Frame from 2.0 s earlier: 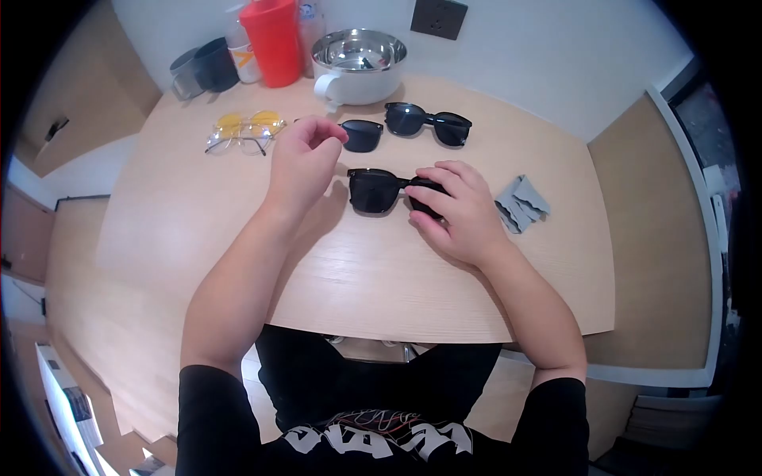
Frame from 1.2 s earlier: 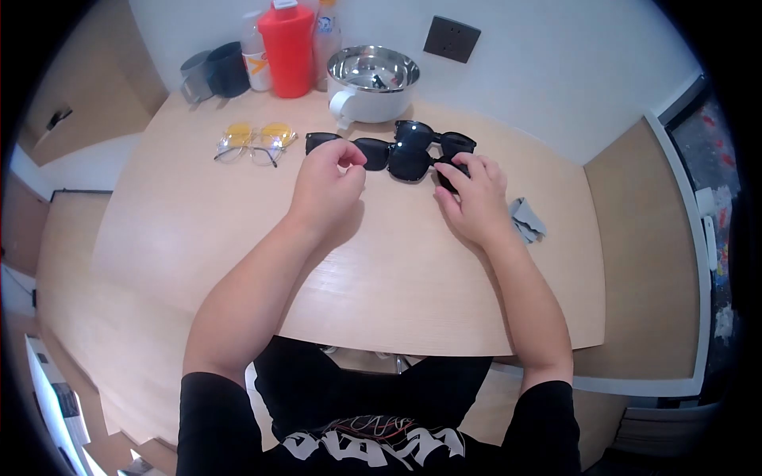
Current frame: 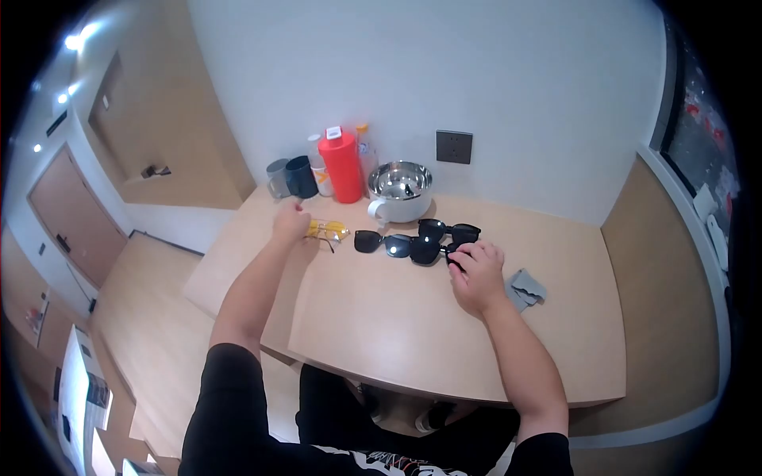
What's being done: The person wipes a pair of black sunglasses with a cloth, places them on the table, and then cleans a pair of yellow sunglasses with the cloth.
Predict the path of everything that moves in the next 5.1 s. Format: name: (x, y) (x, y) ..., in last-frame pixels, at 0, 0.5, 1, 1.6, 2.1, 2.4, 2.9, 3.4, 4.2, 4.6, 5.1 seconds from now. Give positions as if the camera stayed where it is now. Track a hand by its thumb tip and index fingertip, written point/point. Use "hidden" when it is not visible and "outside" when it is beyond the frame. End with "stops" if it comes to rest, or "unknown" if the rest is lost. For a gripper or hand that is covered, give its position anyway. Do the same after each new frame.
yellow-lens sunglasses: (323, 227) (321, 228) (310, 193) (438, 270) (435, 274) (437, 271) (431, 280) (445, 292) (453, 285) (438, 279) (418, 273)
grey cleaning cloth: (524, 289) (524, 289) (524, 289) (524, 289) (524, 289) (524, 289) (524, 289) (524, 289) hidden hidden (509, 295)
left hand: (304, 216)/(299, 212) (311, 221)/(307, 224) (297, 186)/(289, 186) (403, 249)/(406, 254) (405, 264)/(397, 266) (410, 285)/(394, 263) (400, 287)/(399, 276) (407, 300)/(407, 295) (417, 315)/(419, 294) (422, 305)/(447, 282) (410, 286)/(422, 275)
right hand: (457, 269)/(456, 259) (454, 262)/(450, 253) (457, 261)/(450, 254) (447, 276)/(448, 258) (446, 290)/(448, 268) (472, 261)/(465, 255) (477, 277)/(470, 252) (488, 281)/(493, 247) (489, 268)/(489, 244) (463, 252)/(462, 223) (511, 289)/(508, 275)

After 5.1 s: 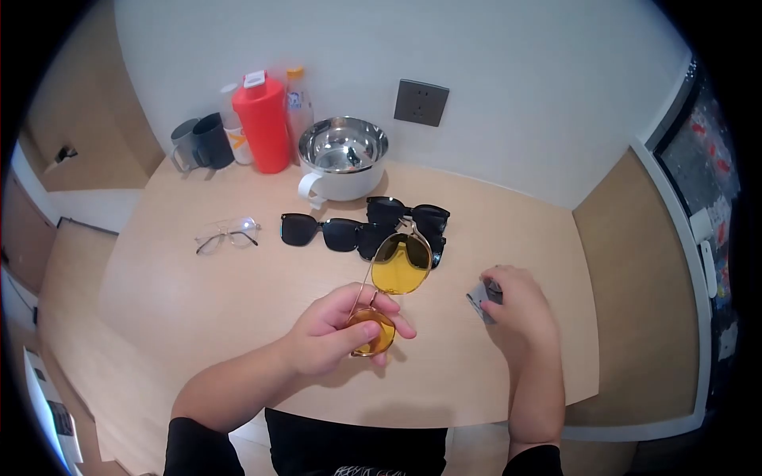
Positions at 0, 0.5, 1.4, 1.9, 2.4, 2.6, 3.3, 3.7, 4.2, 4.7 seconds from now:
yellow-lens sunglasses: (381, 297) (364, 306) (370, 313) (369, 309) (377, 315) (381, 319) (401, 342) stops
grey cleaning cloth: (483, 297) (486, 303) (472, 297) (428, 309) (436, 313) (462, 353) (435, 357) (444, 343) (431, 339) (420, 346)
left hand: (373, 327)/(392, 309) (360, 328)/(371, 315) (368, 344)/(376, 324) (365, 340)/(376, 320) (371, 346)/(384, 325) (373, 349)/(387, 329) (383, 365)/(400, 354) stops
right hand: (494, 299)/(491, 281) (499, 294)/(496, 283) (511, 272)/(514, 265) (424, 333)/(420, 310) (456, 289)/(446, 288) (453, 318)/(454, 308) (437, 328)/(448, 308) (453, 317)/(461, 296) (437, 314)/(441, 302) (425, 320)/(439, 317)

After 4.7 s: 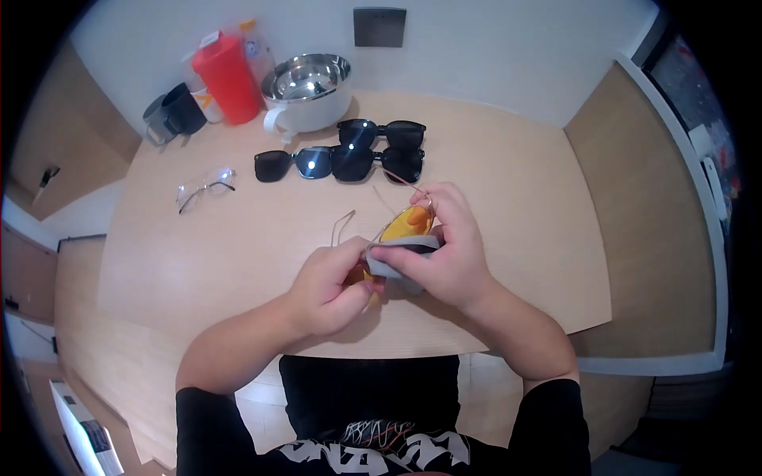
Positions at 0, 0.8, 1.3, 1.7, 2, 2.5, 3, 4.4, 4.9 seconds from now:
yellow-lens sunglasses: (376, 248) (374, 251) (375, 255) (374, 256) (374, 256) (369, 254) (378, 269) (370, 264) (374, 256)
grey cleaning cloth: (401, 258) (405, 252) (409, 254) (408, 255) (411, 256) (424, 271) (424, 282) (413, 271) (401, 270)
left hand: (359, 283)/(379, 269) (358, 279)/(377, 265) (356, 285)/(377, 272) (356, 285)/(378, 274) (353, 284)/(376, 274) (337, 292)/(367, 272) (349, 301)/(375, 284) (343, 306)/(368, 283) (346, 298)/(372, 277)
right hand: (396, 221)/(414, 218) (402, 224)/(415, 212) (405, 237)/(416, 223) (409, 230)/(417, 224) (417, 226)/(420, 231) (435, 223)/(427, 219) (444, 240)/(448, 256) (415, 244)/(421, 223) (385, 248)/(410, 212)

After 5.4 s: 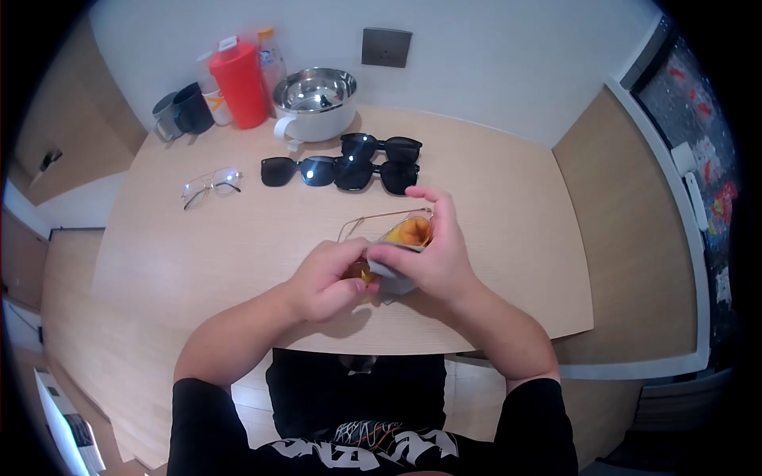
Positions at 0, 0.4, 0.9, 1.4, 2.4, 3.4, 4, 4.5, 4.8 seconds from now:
right hand: (379, 242)/(410, 196) (386, 238)/(415, 195) (387, 243)/(416, 201) (401, 235)/(423, 197) (400, 247)/(414, 216) (388, 252)/(394, 221) (403, 241)/(416, 211) (386, 247)/(403, 219) (391, 242)/(422, 199)

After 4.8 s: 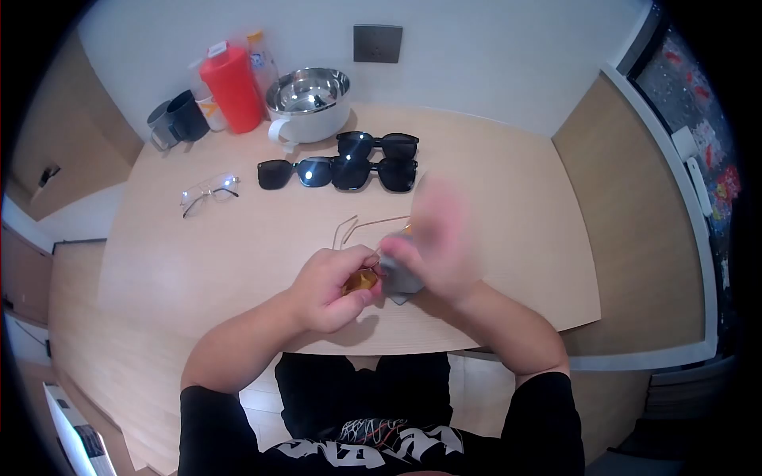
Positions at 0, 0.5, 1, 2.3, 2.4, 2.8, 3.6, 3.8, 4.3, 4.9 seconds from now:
yellow-lens sunglasses: (377, 259) (375, 252) (369, 251) (365, 243) (365, 243) (368, 245) (365, 248) (369, 250) (370, 253) (373, 255)
grey cleaning cloth: (401, 269) (395, 272) (407, 261) (406, 263) (407, 262) (410, 258) (409, 260) (414, 250) (411, 250) (408, 255)
left hand: (361, 294)/(380, 273) (356, 292)/(378, 269) (350, 287)/(374, 267) (341, 272)/(371, 252) (343, 276)/(372, 252) (343, 283)/(373, 256) (341, 289)/(370, 261) (342, 290)/(372, 261) (347, 292)/(372, 267) (348, 293)/(374, 271)
right hand: (390, 241)/(419, 195) (382, 249)/(405, 202) (408, 218)/(428, 192) (405, 238)/(402, 223) (404, 237)/(402, 225) (412, 231)/(412, 225) (405, 230)/(419, 215) (415, 222)/(433, 206) (404, 233)/(428, 220) (408, 228)/(426, 227)

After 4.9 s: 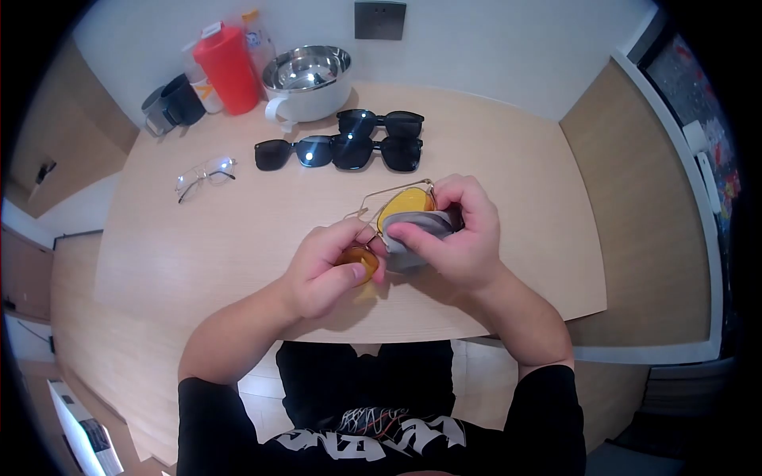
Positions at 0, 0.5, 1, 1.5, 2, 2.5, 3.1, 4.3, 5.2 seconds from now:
yellow-lens sunglasses: (376, 238) (381, 240) (379, 238) (376, 237) (409, 216) (428, 214) (395, 172) (399, 181) (413, 193)
grey cleaning cloth: (414, 238) (417, 237) (418, 239) (415, 241) (439, 222) (455, 220) (438, 256) (391, 265) (384, 272)
left hand: (350, 279)/(377, 255) (353, 282)/(381, 257) (350, 281)/(377, 253) (347, 280)/(377, 250) (360, 273)/(381, 232) (375, 289)/(396, 249) (368, 263)/(372, 225) (371, 263)/(377, 232) (374, 272)/(383, 246)
right hand: (415, 209)/(435, 209) (407, 217)/(441, 209) (409, 217)/(444, 206) (410, 214)/(429, 210) (470, 174)/(460, 178) (481, 162)/(471, 171) (432, 204)/(430, 214) (385, 245)/(404, 212) (379, 252)/(391, 208)

